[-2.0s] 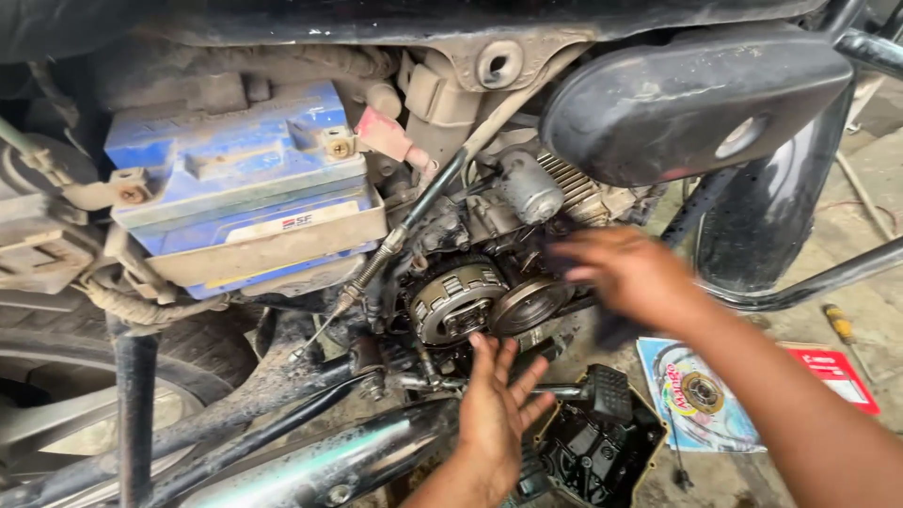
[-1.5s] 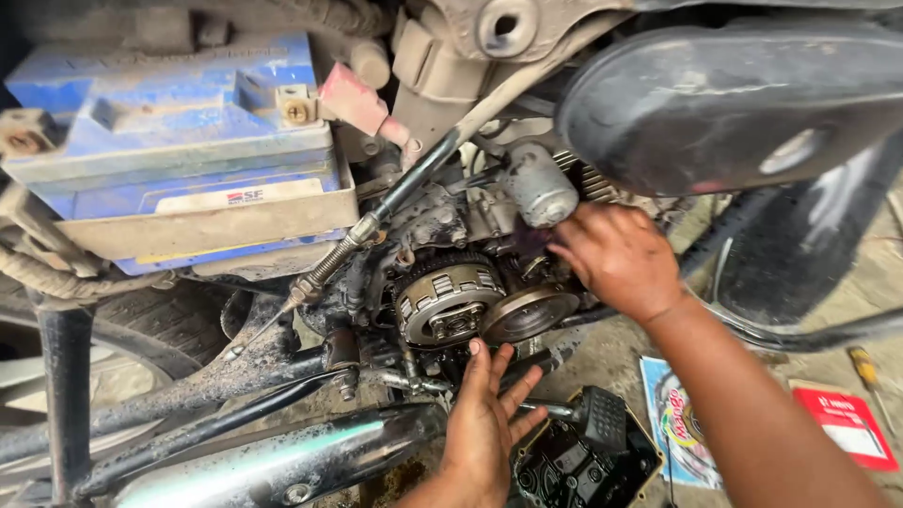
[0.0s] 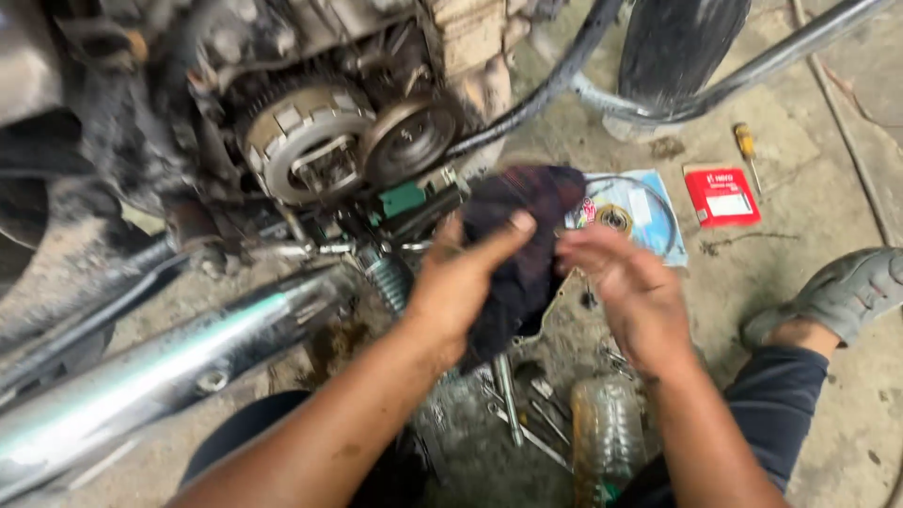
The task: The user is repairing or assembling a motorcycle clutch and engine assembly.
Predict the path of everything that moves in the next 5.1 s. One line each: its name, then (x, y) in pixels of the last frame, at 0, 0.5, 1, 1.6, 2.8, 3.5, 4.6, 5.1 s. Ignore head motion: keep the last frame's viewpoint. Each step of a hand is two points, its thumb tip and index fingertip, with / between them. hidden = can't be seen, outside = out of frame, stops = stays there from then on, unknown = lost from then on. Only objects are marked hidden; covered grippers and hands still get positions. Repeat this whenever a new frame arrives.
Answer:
dark plaid cloth rag: (515, 254) (452, 224) (454, 227) (452, 233) (473, 234) (594, 383) outside outside
left hand: (511, 207)/(509, 196) (445, 182)/(449, 173) (442, 183)/(450, 174) (440, 189)/(445, 178) (466, 194)/(472, 189) (554, 284)/(593, 303) (663, 479)/(605, 398) outside/(680, 420)
right hand: (579, 272)/(576, 246) (494, 343)/(497, 333) (494, 343)/(497, 334) (563, 316)/(537, 306) (554, 317)/(544, 303) (561, 441)/(589, 405) outside/(632, 464) (603, 471)/(576, 426)

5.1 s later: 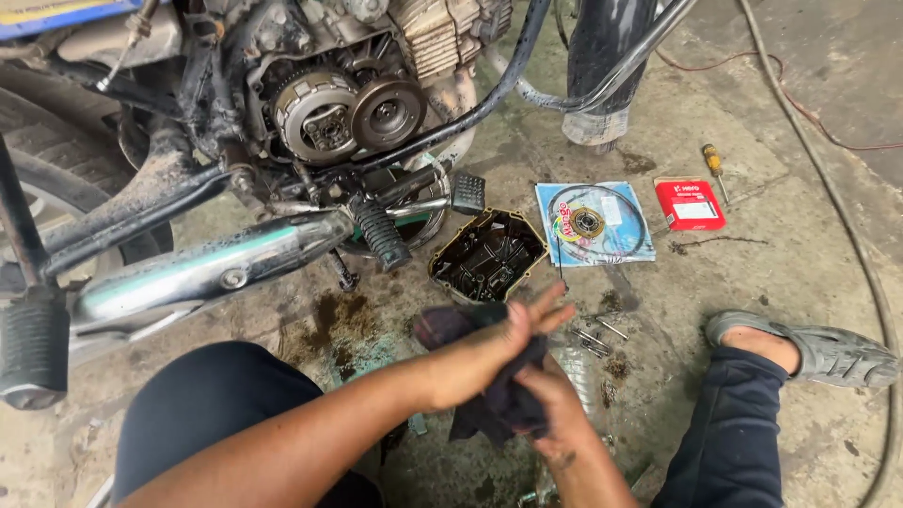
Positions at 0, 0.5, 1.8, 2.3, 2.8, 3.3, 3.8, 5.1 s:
dark plaid cloth rag: (487, 388) (472, 456) hidden hidden hidden hidden hidden hidden
long steel socket spanner: (473, 365) (473, 365) (473, 365) (473, 365) (516, 308) (439, 178) stops
left hand: (493, 294)/(547, 284) (483, 449)/(496, 388) (445, 398)/(445, 353) unknown
right hand: (520, 365)/(508, 344) (528, 416)/(494, 409) unknown

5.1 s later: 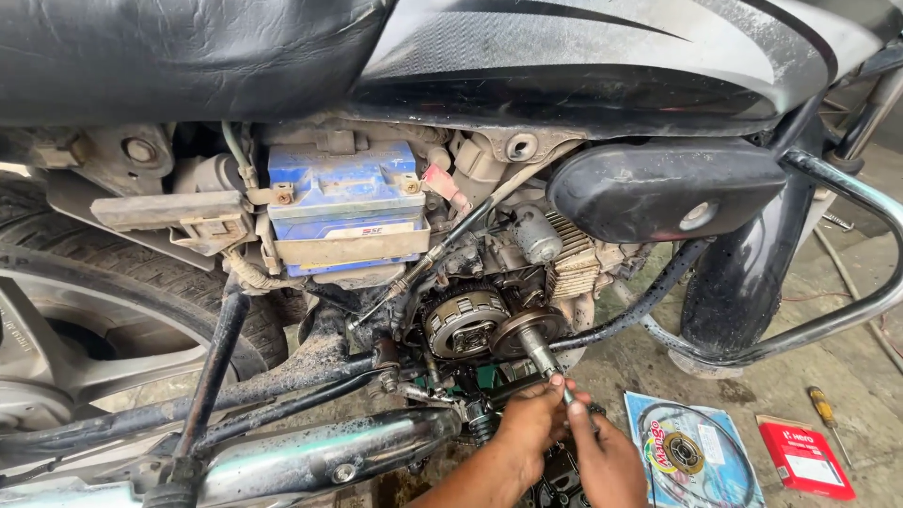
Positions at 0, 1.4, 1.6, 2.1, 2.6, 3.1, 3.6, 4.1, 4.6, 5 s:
dark plaid cloth rag: hidden outside (604, 492) (599, 506) outside (574, 434) (572, 446) (563, 434) (571, 438) (555, 441)
long steel socket spanner: (550, 373) (563, 382) (557, 373) (563, 373) (565, 375) (545, 364) (550, 365) (545, 354) stops
left hand: (562, 381)/(576, 390) (578, 388)/(591, 396) (573, 381)/(586, 389) (579, 385)/(590, 392) (581, 383)/(592, 388) (561, 374)/(577, 385) (531, 354)/(555, 379) (520, 317)/(534, 334) stops
right hand: (575, 409)/(576, 424) outside (660, 485)/(651, 461) outside/(613, 483) outside/(525, 496) (562, 426)/(587, 400) (559, 415)/(560, 403) (544, 400)/(544, 397) (558, 399)/(556, 394) (551, 396)/(551, 390)

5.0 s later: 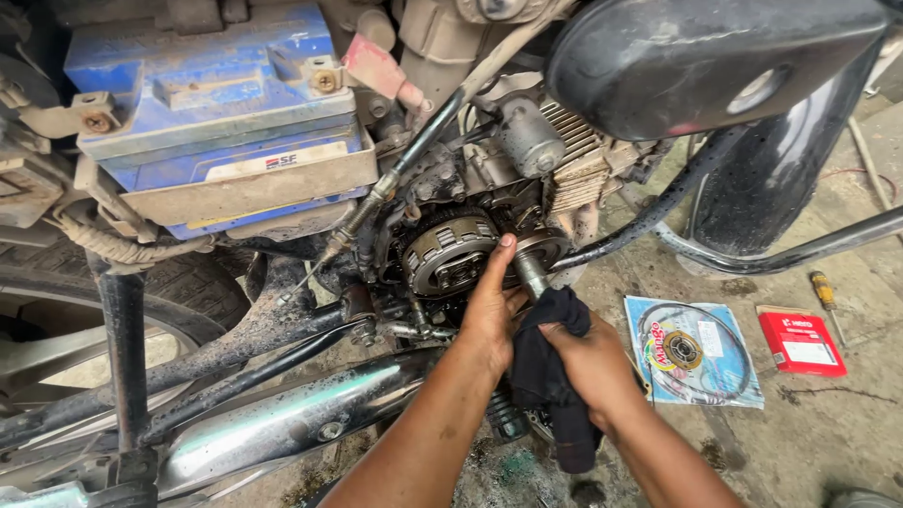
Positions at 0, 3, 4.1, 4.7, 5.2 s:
long steel socket spanner: (536, 282) (560, 317) (574, 321) (567, 319) (564, 321)
left hand: (506, 242)/(517, 255) (577, 273)/(569, 311) (587, 286)/(586, 304) (578, 279)/(578, 304) (563, 268)/(566, 300)
right hand: (545, 326)/(544, 317) (637, 469)/(627, 448) (585, 364)/(596, 335) (594, 357)/(587, 344) (585, 379)/(602, 391)

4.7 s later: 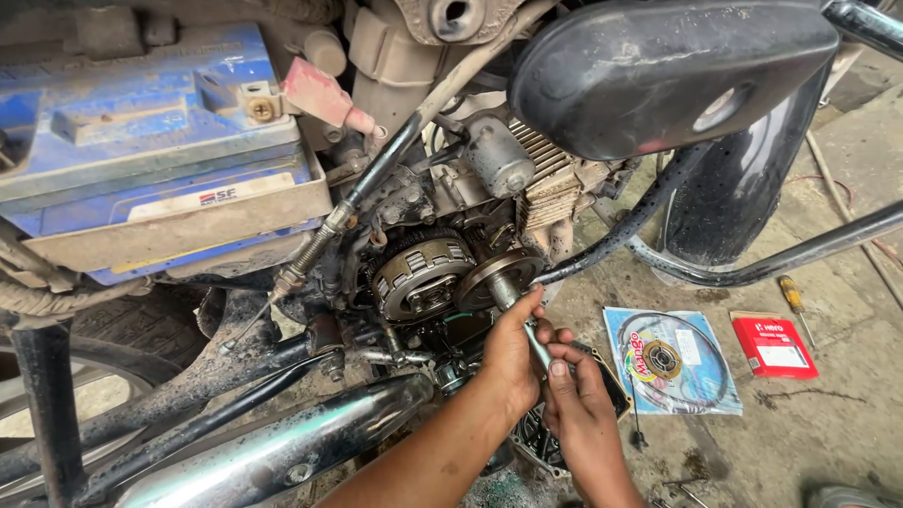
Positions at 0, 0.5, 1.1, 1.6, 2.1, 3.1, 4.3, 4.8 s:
left hand: (537, 290)/(539, 315) (523, 279)/(527, 311) (522, 274)/(527, 305) (515, 270)/(524, 304) (517, 264)/(523, 298) (523, 277)/(516, 302) (525, 270)/(509, 292) (520, 267)/(505, 289)
right hand: (556, 367)/(550, 354) (548, 390)/(565, 400) (545, 385)/(561, 398) (539, 380)/(557, 387) (550, 370)/(562, 392) (535, 389)/(548, 361) outside unknown

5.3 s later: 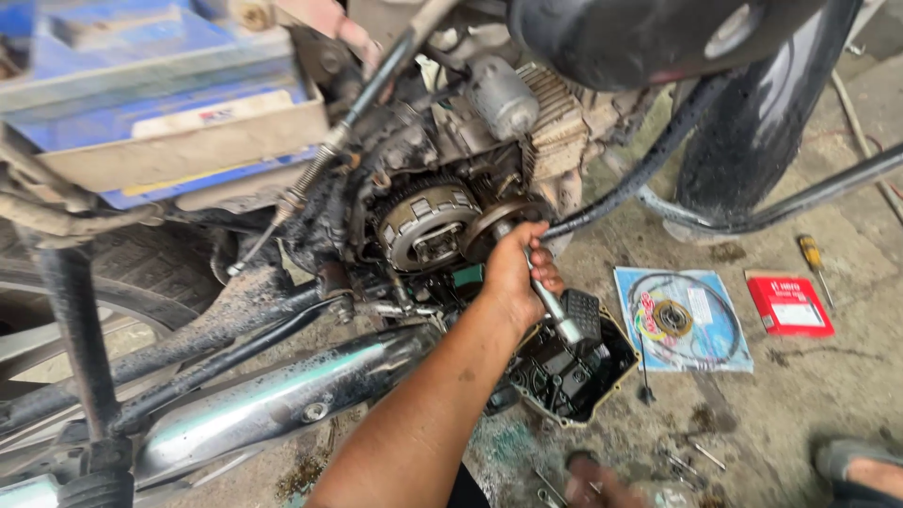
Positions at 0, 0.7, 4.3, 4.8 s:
long steel socket spanner: (542, 289) (542, 277) (546, 270) (549, 272)
left hand: (543, 225)/(526, 246) (550, 220)/(535, 241) (547, 206)/(539, 225) (548, 207)/(540, 225)
right hand: (585, 456)/(598, 436) (565, 300)/(562, 337) unknown

